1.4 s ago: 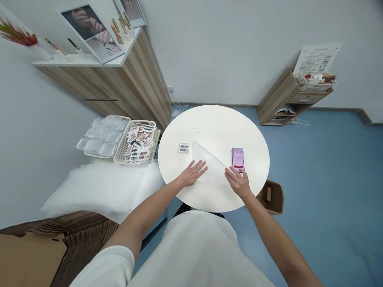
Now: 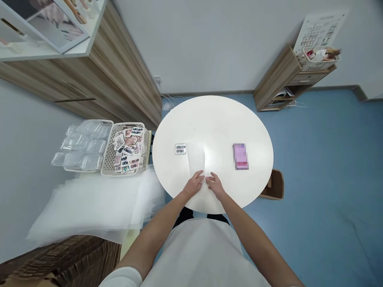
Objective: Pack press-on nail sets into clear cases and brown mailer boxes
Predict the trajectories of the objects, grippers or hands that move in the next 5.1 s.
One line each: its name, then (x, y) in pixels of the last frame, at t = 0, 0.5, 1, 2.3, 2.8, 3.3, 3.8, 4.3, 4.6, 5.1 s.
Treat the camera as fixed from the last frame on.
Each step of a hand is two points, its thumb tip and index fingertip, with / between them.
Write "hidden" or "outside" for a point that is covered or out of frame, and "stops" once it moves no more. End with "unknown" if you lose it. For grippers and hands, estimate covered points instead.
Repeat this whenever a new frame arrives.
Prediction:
white foam wrapping sheet: (198, 163) (192, 165) (210, 165) (208, 166) (208, 166) (208, 166) (208, 166) (210, 168) (210, 169) (210, 166)
clear case of press-on nails: (181, 148) (181, 148) (181, 148) (180, 149) (195, 160) (213, 181) stops
left hand: (198, 181)/(205, 176) (179, 186)/(184, 176) (199, 184)/(201, 175) (173, 150)/(174, 148) (186, 163)/(190, 160) (206, 183)/(208, 180) (208, 188)/(208, 181) (208, 198)/(212, 185) (209, 199)/(212, 186) (209, 188)/(211, 187)
right hand: (208, 177)/(212, 172) (199, 183)/(196, 172) (216, 180)/(217, 169) (185, 156)/(186, 146) (206, 170)/(202, 159) (224, 190)/(217, 178) (222, 191)/(218, 179) (220, 195)/(219, 194) (220, 192)/(218, 194) (219, 186)/(217, 187)

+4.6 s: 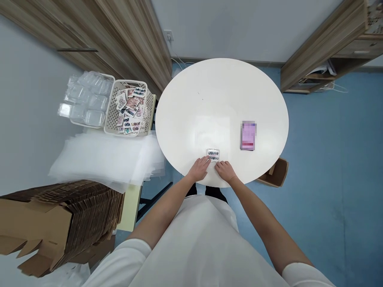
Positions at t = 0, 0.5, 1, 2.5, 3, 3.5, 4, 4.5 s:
white foam wrapping sheet: (212, 145) (213, 142) (213, 140) (213, 145) (212, 145) (209, 147) (209, 147) (207, 161)
left hand: (206, 173)/(211, 161) (208, 163)/(210, 162) (208, 159)/(211, 153) (206, 164)/(209, 163) (208, 159)/(209, 157) (206, 151)/(207, 150) (208, 162)/(211, 152) (203, 173)/(208, 165)
right hand: (219, 168)/(216, 170) (218, 162)/(216, 163) (214, 169)/(211, 163) (215, 169)/(214, 163) (218, 160)/(216, 158) (215, 151)/(214, 150) (213, 159)/(213, 150) (213, 175)/(211, 167)

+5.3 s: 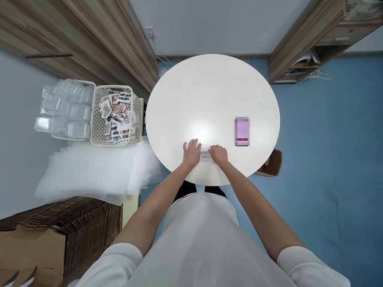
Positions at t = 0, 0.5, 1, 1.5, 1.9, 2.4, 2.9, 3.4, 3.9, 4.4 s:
white foam wrapping sheet: (205, 153) (206, 155) (205, 154) (201, 154) (199, 153) (197, 153) (198, 154) (202, 152) (206, 154) (206, 154)
left hand: (200, 154)/(203, 148) (205, 167)/(211, 157) (205, 169)/(211, 157) (199, 159)/(205, 151) (201, 169)/(210, 161) (197, 170)/(194, 160) (193, 156)/(185, 153) (200, 158)/(200, 155) (205, 168)/(207, 158) (198, 165)/(205, 155)
right hand: (210, 149)/(211, 150) (219, 161)/(227, 158) unknown

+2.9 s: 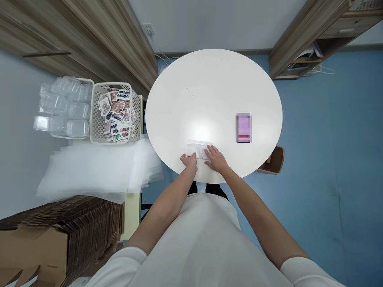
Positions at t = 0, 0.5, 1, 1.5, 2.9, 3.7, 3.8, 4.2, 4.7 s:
white foam wrapping sheet: (199, 151) (203, 149) (207, 150) (207, 151) (206, 143) (203, 142) (199, 138) (181, 118) (177, 116)
left hand: (194, 153)/(186, 151) (201, 155)/(201, 152) (206, 165)/(209, 155) (200, 163)/(206, 152) (202, 142)/(199, 138) (199, 149)/(198, 138) (194, 145)/(193, 133) (176, 124)/(173, 113) (173, 119)/(170, 110)
right hand: (206, 161)/(204, 151) (209, 157)/(205, 150) (210, 159)/(211, 147) (211, 158)/(205, 152) (212, 140)/(215, 137) (207, 148)/(209, 137) (201, 143)/(205, 134) (182, 126)/(183, 114) (180, 123)/(184, 113)

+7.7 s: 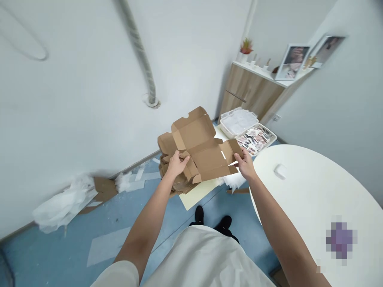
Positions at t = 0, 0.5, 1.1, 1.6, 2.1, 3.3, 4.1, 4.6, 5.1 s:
brown cardboard mailer box: (205, 151) (262, 186) (291, 217) (281, 211) (284, 210) (283, 208) (283, 210) (283, 213) (288, 214)
left hand: (187, 158)/(183, 151) (257, 178)/(258, 167) (298, 208)/(285, 198) (281, 210)/(271, 193) (270, 196)/(278, 188) (272, 211)/(284, 193) (274, 212)/(283, 203) (273, 219)/(282, 207) (277, 218)/(293, 204)
right hand: (235, 155)/(234, 147) (294, 209)/(298, 195) (330, 252)/(334, 238) (317, 242)/(318, 233) (312, 241)/(312, 234) (307, 234)/(309, 224) (304, 223)/(303, 221) (306, 227)/(303, 227) (308, 231)/(302, 227)

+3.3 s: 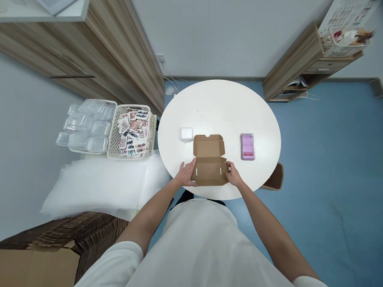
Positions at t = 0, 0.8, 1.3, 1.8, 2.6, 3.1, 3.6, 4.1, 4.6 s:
left hand: (198, 186)/(196, 159) (200, 183)/(202, 167) (202, 191)/(204, 170) (206, 183)/(207, 162) (206, 180)/(198, 159) (194, 173)/(193, 165) (190, 170)/(192, 165) (199, 171)/(197, 165) (199, 168)/(196, 163)
right hand: (227, 174)/(226, 162) (222, 167)/(222, 163) (225, 167)/(224, 168) (228, 169)/(224, 168) (217, 178)/(215, 158) (217, 177)/(214, 160) stops

